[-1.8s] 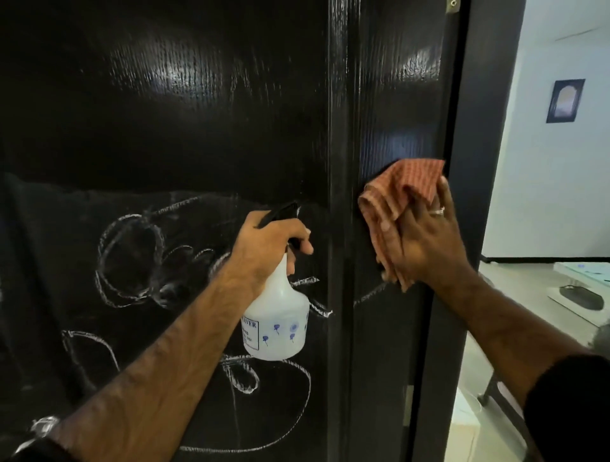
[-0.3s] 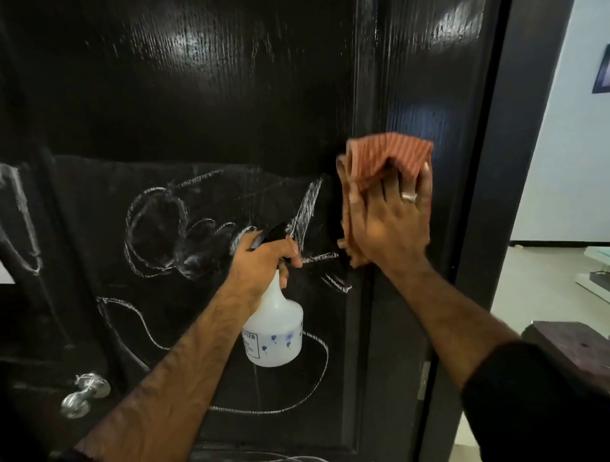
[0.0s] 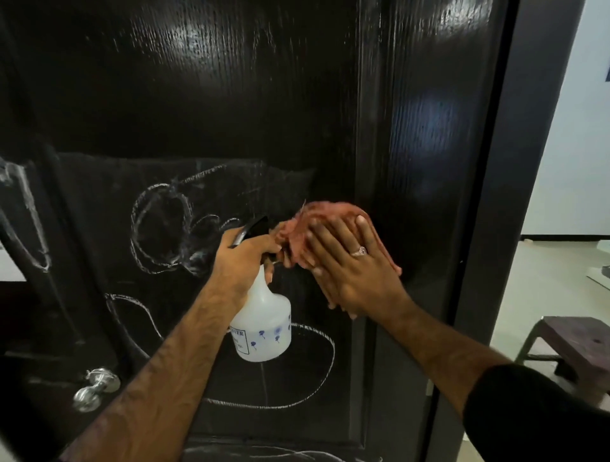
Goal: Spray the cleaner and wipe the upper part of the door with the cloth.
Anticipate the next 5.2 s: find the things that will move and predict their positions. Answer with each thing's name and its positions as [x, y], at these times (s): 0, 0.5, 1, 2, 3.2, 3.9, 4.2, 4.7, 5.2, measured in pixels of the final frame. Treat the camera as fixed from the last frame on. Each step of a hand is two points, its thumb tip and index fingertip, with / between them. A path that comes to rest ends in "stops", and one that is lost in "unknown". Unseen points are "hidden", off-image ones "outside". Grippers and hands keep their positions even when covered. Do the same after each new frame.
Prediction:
white spray bottle with black trigger: [261, 319] [232, 334] [191, 324] [101, 301] [53, 303] [5, 301] outside outside outside
orange checked cloth: [329, 240] [316, 214] [285, 226] [208, 212] [198, 157] [103, 175] [122, 180] [70, 166] outside
left hand: [275, 247]/[269, 241] [247, 261]/[247, 266] [207, 257]/[211, 259] [121, 235]/[134, 241] [71, 236]/[83, 238] [21, 233]/[31, 234] outside/[12, 220] outside outside
right hand: [322, 266]/[313, 232] [317, 253]/[314, 219] [269, 260]/[262, 224] [199, 237]/[186, 208] [179, 170]/[189, 144] [95, 218]/[82, 183] [115, 188]/[123, 170] [58, 174]/[61, 140] outside

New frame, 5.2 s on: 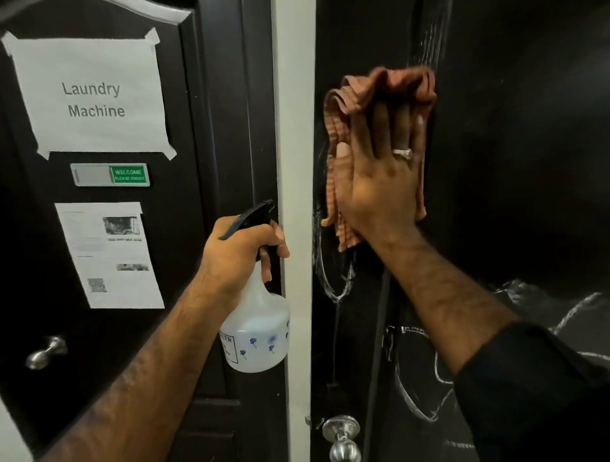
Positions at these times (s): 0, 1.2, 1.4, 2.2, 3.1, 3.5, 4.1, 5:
white spray bottle with black trigger: [255, 324] [225, 346] [226, 351] [272, 356] [320, 355] [361, 362] [467, 378] [556, 382]
orange checked cloth: [376, 133] [348, 245] [350, 216] [377, 259] [433, 241] [566, 235] [593, 244] outside
left hand: [280, 235]/[280, 237] [251, 253]/[255, 256] [251, 260]/[247, 255] [300, 269]/[301, 271] [343, 271]/[349, 275] [385, 281]/[382, 282] [461, 293]/[468, 296] [566, 308]/[555, 311]
right hand: [349, 145]/[368, 99] [327, 267]/[326, 228] [312, 232]/[335, 207] [348, 269]/[367, 239] [408, 250]/[424, 237] [541, 246]/[559, 234] [566, 259]/[583, 244] outside

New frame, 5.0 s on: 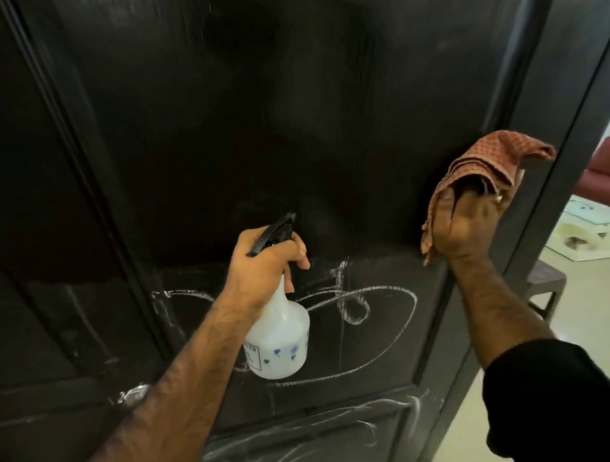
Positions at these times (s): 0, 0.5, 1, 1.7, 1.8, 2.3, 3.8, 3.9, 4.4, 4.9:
white spray bottle with black trigger: [277, 331] [377, 305] [438, 295] [438, 302] [437, 303] [432, 302] [433, 364] [435, 368] [447, 371] [444, 365]
orange checked cloth: [484, 171] [497, 188] [474, 227] [466, 219] [475, 229] [532, 192] [453, 285] [466, 289] [470, 284] [469, 270]
left hand: [300, 252]/[301, 255] [393, 237]/[387, 236] [430, 229]/[435, 232] [430, 240]/[426, 242] [433, 241]/[426, 242] [422, 242]/[426, 242] [416, 311]/[421, 311] [422, 313]/[425, 314] [437, 315]/[436, 316] [434, 308]/[432, 309]
right hand: [459, 182]/[471, 183] [475, 204]/[483, 196] [453, 245]/[460, 223] [448, 240]/[457, 218] [457, 245]/[467, 217] [498, 206]/[509, 194] [443, 303]/[444, 283] [456, 301]/[457, 281] [462, 303]/[460, 279] [456, 282]/[461, 254]

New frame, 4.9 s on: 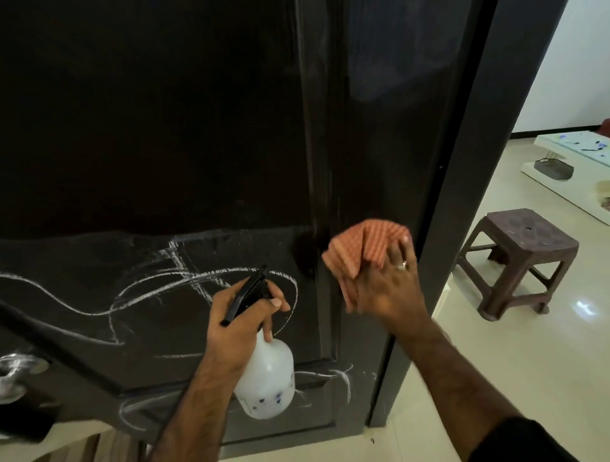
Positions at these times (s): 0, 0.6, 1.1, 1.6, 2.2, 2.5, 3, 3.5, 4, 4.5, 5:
white spray bottle with black trigger: [264, 371] [248, 394] [252, 391] [260, 386] [274, 381] [267, 378] [239, 375] [208, 373] [187, 384] [149, 388] [132, 390]
orange checked cloth: [364, 251] [350, 229] [374, 238] [341, 281] [361, 266] [353, 275] [306, 265] [314, 223] [293, 214] [233, 218] [205, 225]
left hand: [275, 302]/[279, 302] [261, 324]/[263, 325] [266, 324]/[266, 322] [273, 321]/[276, 322] [287, 320]/[288, 319] [279, 318]/[280, 316] [243, 313]/[246, 311] [213, 312]/[215, 312] [194, 319]/[198, 319] [150, 323]/[155, 323] [137, 325]/[143, 324]
right hand: [347, 265]/[358, 232] [347, 233]/[360, 212] [368, 226]/[371, 217] [338, 271]/[337, 270] [360, 277]/[359, 273] [349, 264]/[347, 262] [300, 260]/[298, 263] [285, 230]/[289, 225] [258, 239]/[264, 243] [211, 246]/[210, 246] [186, 265]/[187, 263]

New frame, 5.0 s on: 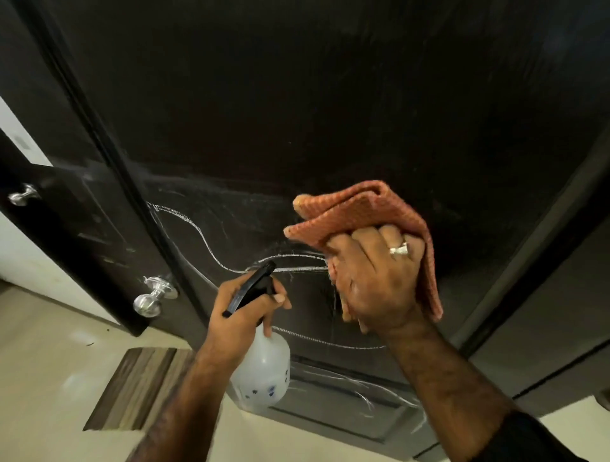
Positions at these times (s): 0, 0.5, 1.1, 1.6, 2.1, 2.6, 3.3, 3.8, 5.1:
white spray bottle with black trigger: [262, 362] [217, 366] [134, 350] [138, 333] [144, 328] [142, 322] [71, 286] [53, 285] [16, 265]
orange checked cloth: [367, 217] [333, 236] [301, 301] [280, 296] [278, 294] [257, 283] [176, 191] [165, 159] [90, 162]
left hand: [277, 299]/[278, 299] [240, 307]/[244, 307] [166, 291]/[178, 292] [168, 276]/[180, 278] [167, 271]/[173, 273] [162, 265]/[167, 266] [104, 241]/[104, 243] [90, 242]/[91, 243] [52, 225]/[42, 223]
right hand: [337, 254]/[335, 252] [307, 249]/[307, 257] [276, 303]/[271, 299] [266, 288]/[257, 281] [246, 299]/[245, 293] [235, 279]/[238, 274] [163, 201]/[172, 200] [157, 187]/[155, 188] [69, 166]/[86, 167]

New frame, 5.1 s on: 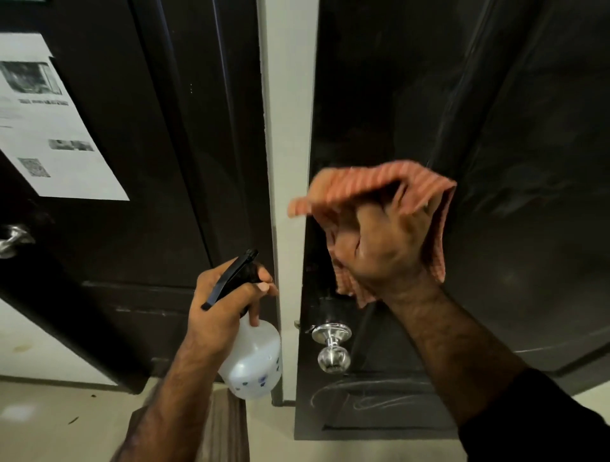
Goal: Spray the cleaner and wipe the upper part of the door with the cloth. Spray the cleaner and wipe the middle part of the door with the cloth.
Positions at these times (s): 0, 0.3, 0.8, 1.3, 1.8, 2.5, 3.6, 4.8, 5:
white spray bottle with black trigger: [252, 352] [246, 355] [235, 369] [227, 381] [248, 385] [312, 376] [418, 422] [460, 419] [446, 408]
orange checked cloth: [379, 198] [361, 289] [367, 288] [375, 291] [408, 292] [403, 273] [439, 313] [454, 283] [464, 317]
left hand: [264, 285]/[271, 286] [257, 288]/[261, 287] [245, 297]/[252, 294] [238, 307]/[244, 309] [261, 309]/[269, 311] [327, 305]/[336, 304] [399, 343]/[404, 344] [433, 340]/[451, 340] [427, 332]/[443, 334]
right hand: [345, 205]/[346, 204] [325, 279]/[337, 265] [336, 294]/[323, 279] [350, 298]/[344, 284] [376, 299]/[367, 300] [381, 293]/[379, 284] [430, 335]/[413, 319] [430, 319]/[420, 306] [443, 338]/[426, 331]

